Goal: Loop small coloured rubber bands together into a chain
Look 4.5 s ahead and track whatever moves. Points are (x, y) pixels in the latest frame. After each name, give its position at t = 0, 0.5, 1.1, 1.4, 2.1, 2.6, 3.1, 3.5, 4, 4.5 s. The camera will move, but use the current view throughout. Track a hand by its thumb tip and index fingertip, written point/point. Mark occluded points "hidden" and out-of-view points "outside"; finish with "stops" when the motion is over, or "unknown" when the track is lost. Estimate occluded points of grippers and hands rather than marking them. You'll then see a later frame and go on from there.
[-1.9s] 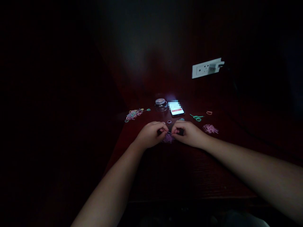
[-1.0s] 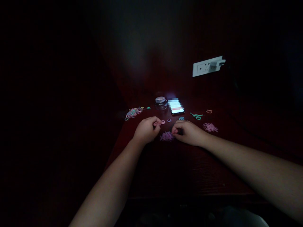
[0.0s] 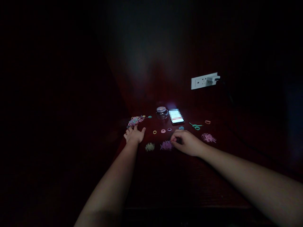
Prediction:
small purple rubber band: hidden hidden (155, 126) (167, 137) (171, 137) stops
left hand: (145, 127)/(136, 125) (145, 126)/(136, 126) (153, 127)/(153, 128) (165, 137)/(164, 136) (170, 139)/(170, 137) (169, 138)/(169, 137) (168, 140)/(169, 137) stops
right hand: (174, 142)/(173, 144) (173, 142)/(173, 144) (174, 139)/(173, 142) (174, 138)/(173, 137) (173, 139)/(173, 139) stops

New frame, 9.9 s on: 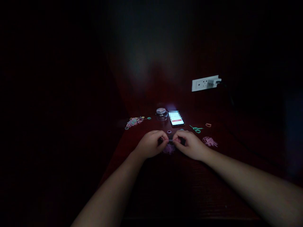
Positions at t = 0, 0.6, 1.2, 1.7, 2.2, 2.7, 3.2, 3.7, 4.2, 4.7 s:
left hand: (167, 142)/(167, 142) (166, 141)/(167, 142) (164, 143)/(166, 143) (165, 144)/(168, 144) (156, 134)/(158, 134) (146, 134)/(140, 130) (146, 129)/(137, 125) (143, 126)/(135, 125) (137, 126)/(135, 126) (139, 132)/(137, 130)

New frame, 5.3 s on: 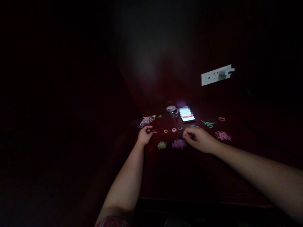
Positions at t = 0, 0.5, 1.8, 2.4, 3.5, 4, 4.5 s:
small yellow-green rubber band: (152, 128) (153, 130) (180, 136) stops
left hand: (152, 134)/(153, 128) (152, 131)/(153, 131) (179, 138)/(180, 135) (178, 138)/(179, 138) stops

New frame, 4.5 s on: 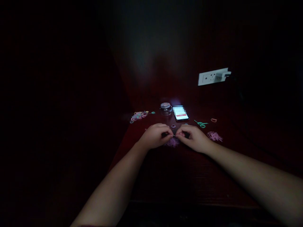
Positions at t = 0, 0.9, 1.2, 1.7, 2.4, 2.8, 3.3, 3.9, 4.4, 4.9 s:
small yellow-green rubber band: (175, 136) (175, 135) (175, 135) (175, 134) (175, 135) (175, 135) (175, 135) (156, 135) (154, 141) hidden
left hand: (172, 136)/(173, 137) (173, 137)/(174, 135) (173, 136)/(174, 135) (173, 136)/(174, 135) (173, 136)/(174, 135) (171, 136)/(172, 136) (170, 135)/(172, 135) (154, 135)/(158, 135) (152, 141)/(155, 140) (142, 135)/(148, 130)

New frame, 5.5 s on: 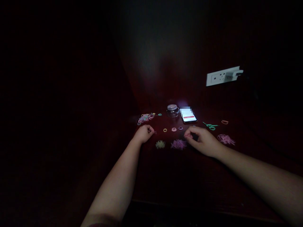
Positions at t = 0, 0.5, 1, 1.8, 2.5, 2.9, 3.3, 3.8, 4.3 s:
small pink-purple rubber band: (155, 132) (157, 129) (159, 128) (158, 128) (182, 137) stops
left hand: (153, 133)/(153, 133) (154, 130)/(154, 130) (156, 130)/(156, 130) (155, 129)/(156, 129) (178, 139)/(177, 137) stops

